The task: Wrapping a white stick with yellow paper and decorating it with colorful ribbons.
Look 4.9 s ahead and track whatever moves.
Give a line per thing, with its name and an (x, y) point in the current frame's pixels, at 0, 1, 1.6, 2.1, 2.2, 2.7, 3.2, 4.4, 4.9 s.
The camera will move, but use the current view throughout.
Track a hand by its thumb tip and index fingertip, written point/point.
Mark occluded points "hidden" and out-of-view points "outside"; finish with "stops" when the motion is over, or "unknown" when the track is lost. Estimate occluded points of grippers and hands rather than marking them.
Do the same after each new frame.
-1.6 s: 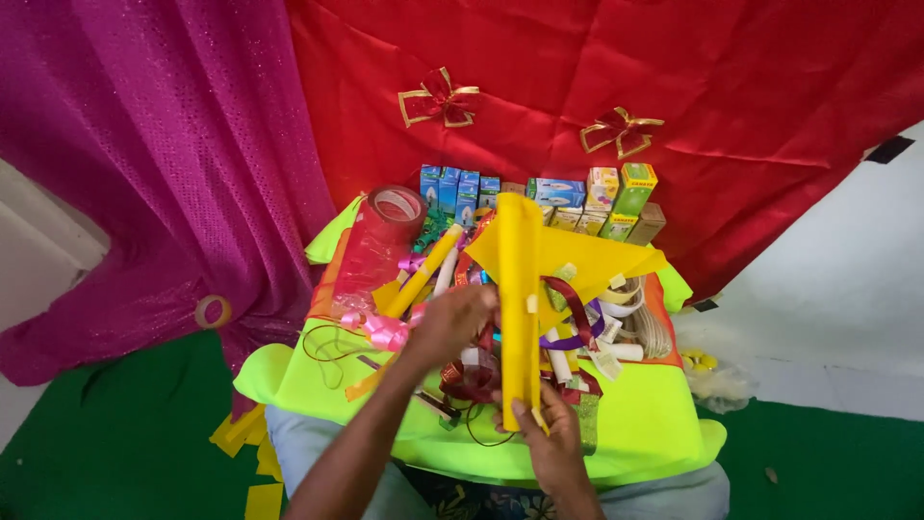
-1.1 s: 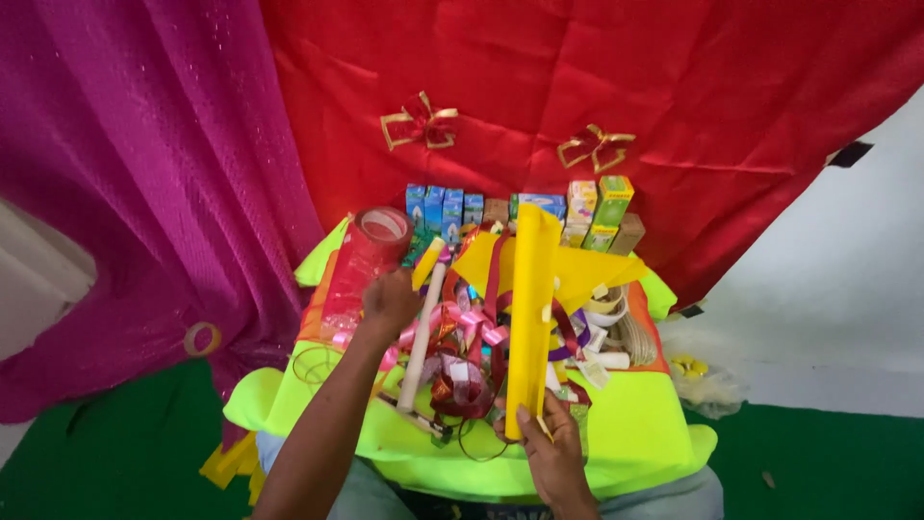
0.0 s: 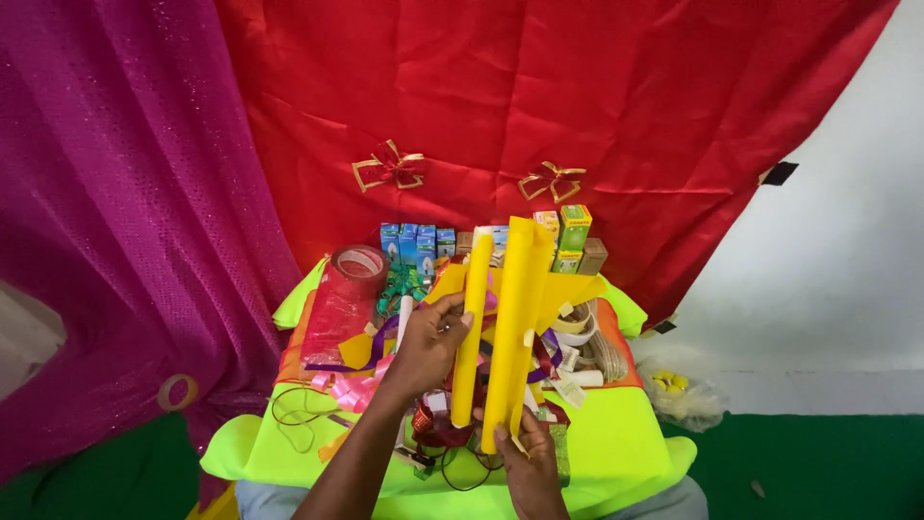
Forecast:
stick in taped yellow paper: (515, 332) (505, 336) (504, 328) (508, 326) (517, 327) (516, 330) (511, 334) (423, 372) (404, 380)
yellow wrapped stick with white tip: (471, 329) (477, 334) (472, 332) (409, 305) (377, 306) (377, 349) stops
left hand: (472, 316)/(481, 298) (479, 330)/(484, 305) (477, 322)/(482, 300) (410, 295)/(409, 276) (382, 289)/(374, 277) (386, 326)/(378, 331) (398, 337)/(392, 322) (447, 392)/(430, 365) (435, 392)/(415, 364)
right hand: (494, 424)/(491, 400) (490, 429)/(495, 396) (488, 422)/(487, 396) (496, 424)/(492, 400) (498, 423)/(497, 396) (501, 424)/(501, 396) (498, 428)/(495, 406) (514, 428)/(536, 468) (479, 452)/(480, 423)

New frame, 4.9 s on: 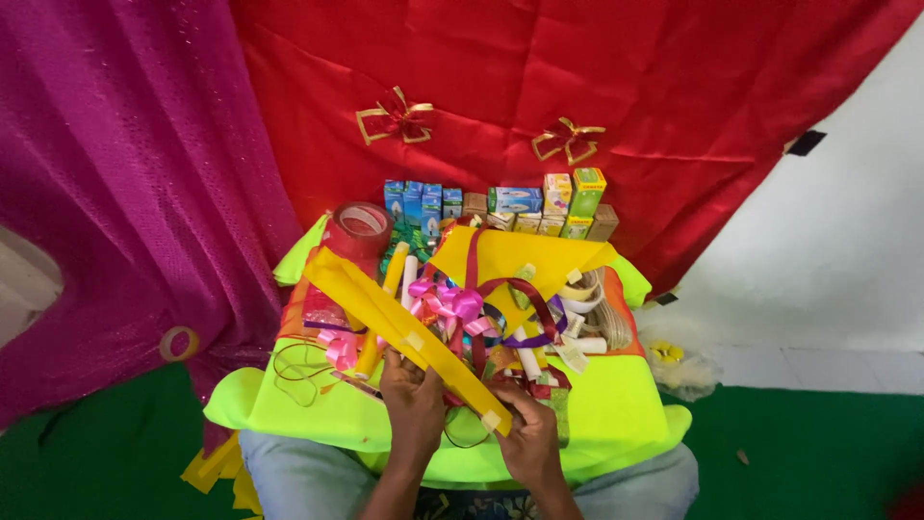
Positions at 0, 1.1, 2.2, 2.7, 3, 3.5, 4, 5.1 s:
stick in taped yellow paper: (409, 338) (430, 374) (437, 365) (403, 364) (404, 367) (416, 382) (429, 385) (427, 392)
left hand: (441, 350)/(421, 322) (364, 331)/(372, 318) (404, 353)/(410, 340) (429, 357)/(420, 356) (423, 354)/(420, 361) (435, 368)/(430, 376) (448, 378)/(438, 377) (420, 393)/(436, 387)
right hand: (482, 411)/(483, 384) (520, 401)/(520, 389) (526, 387)/(522, 375) (497, 404)/(492, 392) (494, 410)/(486, 399) (489, 423)/(485, 406) (508, 422)/(500, 410) (472, 425)/(469, 426)

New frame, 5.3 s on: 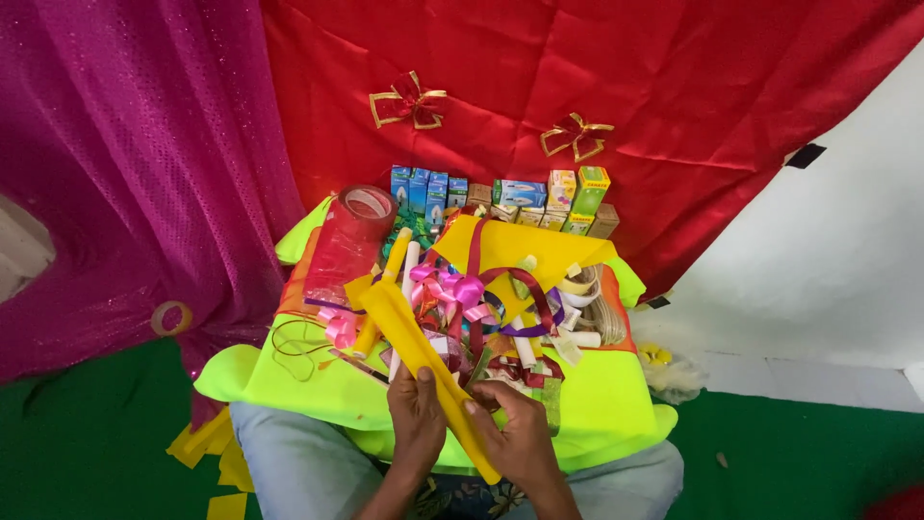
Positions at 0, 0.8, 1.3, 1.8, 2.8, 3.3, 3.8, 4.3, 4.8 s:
stick in taped yellow paper: (432, 378) (445, 382) (435, 371) (387, 348) (393, 339) (375, 345) (375, 348) (376, 342) (372, 340)
left hand: (426, 365)/(442, 365) (455, 373)/(453, 368) (448, 357)/(444, 358) (365, 328)/(385, 335) (454, 363)/(422, 331) (435, 356)/(399, 331) (457, 371)/(439, 358) (458, 370)/(442, 355) (450, 366)/(433, 354)
right hand: (466, 402)/(464, 392) (467, 398)/(468, 390) (479, 392)/(474, 377) (472, 413)/(474, 387) (495, 393)/(490, 386) (490, 400)/(486, 395) (490, 397)/(488, 382) (489, 399)/(486, 390) (469, 412)/(477, 388)

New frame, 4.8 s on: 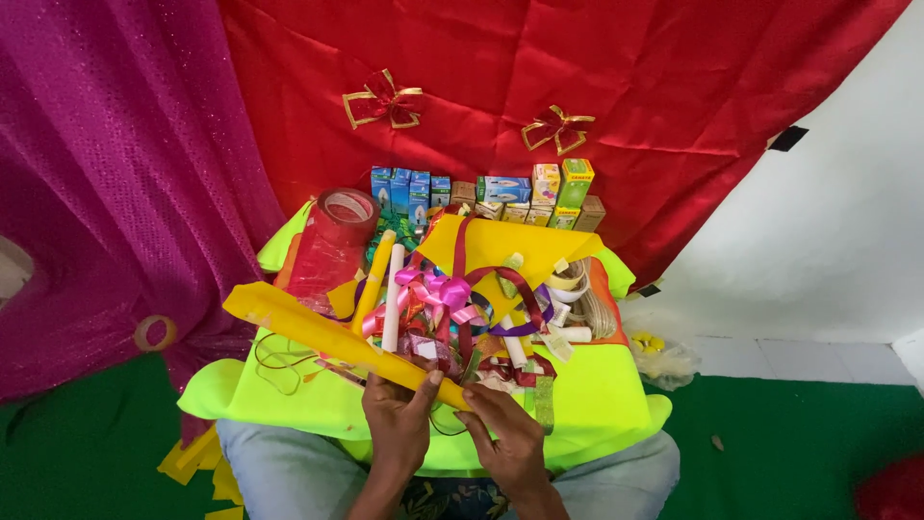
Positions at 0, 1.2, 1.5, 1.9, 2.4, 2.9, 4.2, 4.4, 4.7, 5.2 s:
stick in taped yellow paper: (354, 350) (412, 361) (420, 365) (424, 365) (420, 366) (421, 362) (408, 383) (412, 372) (435, 374) (449, 403)
left hand: (437, 371)/(419, 361) (444, 390)/(444, 359) (446, 392)/(446, 357) (446, 383)/(448, 362) (448, 389)/(441, 352) (451, 388)/(451, 356) (335, 322)/(367, 323) (324, 323)/(381, 282) (401, 340)/(432, 312) (488, 376)/(479, 352)
right hand: (458, 418)/(464, 393) (441, 375)/(445, 355) (454, 367)/(452, 370) (453, 372)/(449, 374) (446, 398)/(437, 372) (460, 407)/(469, 366) (451, 436)/(433, 420) (456, 426)/(436, 412) (465, 418)/(439, 410) (516, 379)/(509, 369)

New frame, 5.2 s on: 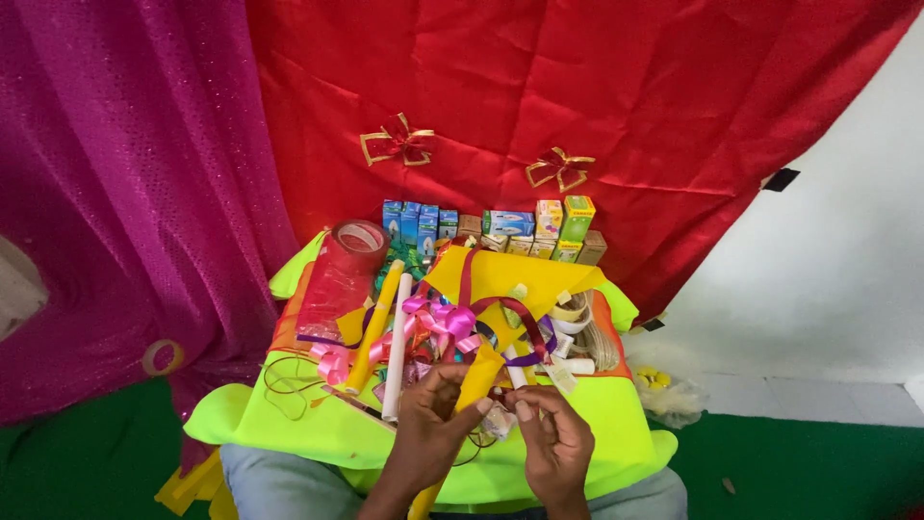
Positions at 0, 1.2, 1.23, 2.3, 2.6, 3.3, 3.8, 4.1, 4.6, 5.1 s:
left hand: (491, 403)/(483, 379) (489, 415)/(481, 393) (487, 415)/(480, 393) (487, 424)/(478, 403) (490, 428)/(485, 406) (484, 430)/(478, 408) (484, 431)/(478, 412) (484, 432)/(478, 412) (487, 428)/(479, 410) (486, 426)/(475, 403)
right hand: (519, 407)/(512, 397) (498, 402)/(498, 388) (496, 403)/(497, 389) (496, 413)/(497, 404) (491, 417)/(493, 408) (486, 424)/(491, 406) (487, 422)/(486, 411) (485, 424)/(501, 391) (489, 423)/(495, 404) (489, 422)/(502, 391)

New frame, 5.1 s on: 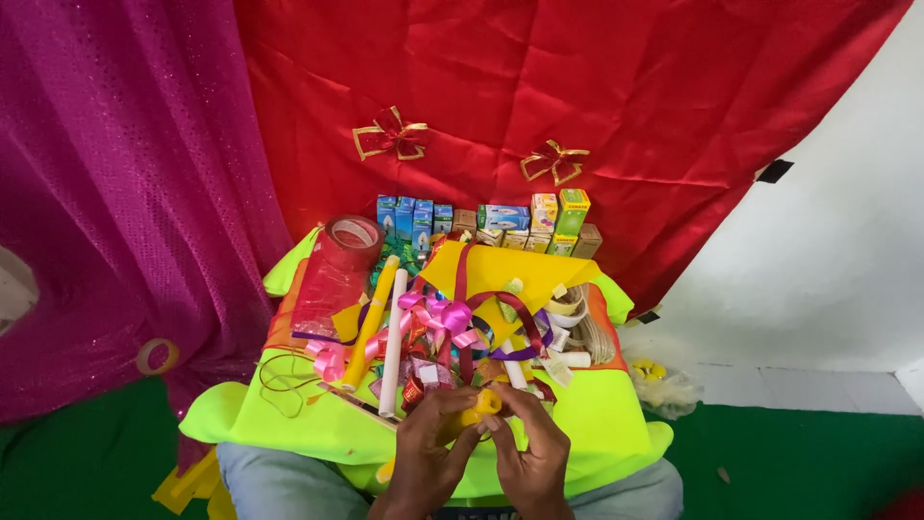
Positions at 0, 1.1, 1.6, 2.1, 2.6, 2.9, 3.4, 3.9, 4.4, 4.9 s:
stick in taped yellow paper: (445, 433) (396, 374) (394, 376) (384, 363) (399, 360) (404, 362) (399, 361) (412, 362) (412, 366) (420, 382)
left hand: (485, 423)/(474, 399) (316, 290)/(319, 285) (318, 300)/(317, 287) (302, 298)/(301, 287) (296, 303)/(307, 290) (299, 303)/(305, 299) (287, 309)/(294, 304) (305, 315)/(309, 308) (302, 327)/(316, 309) (315, 337)/(326, 326)
right hand: (489, 418)/(501, 387) (495, 450)/(484, 454) (474, 467)/(459, 427) (472, 457)/(468, 412) (486, 431)/(486, 400) (492, 428)/(492, 398) (498, 426)/(496, 407) (512, 417)/(510, 398) (513, 418)/(511, 399) (525, 417)/(519, 401)

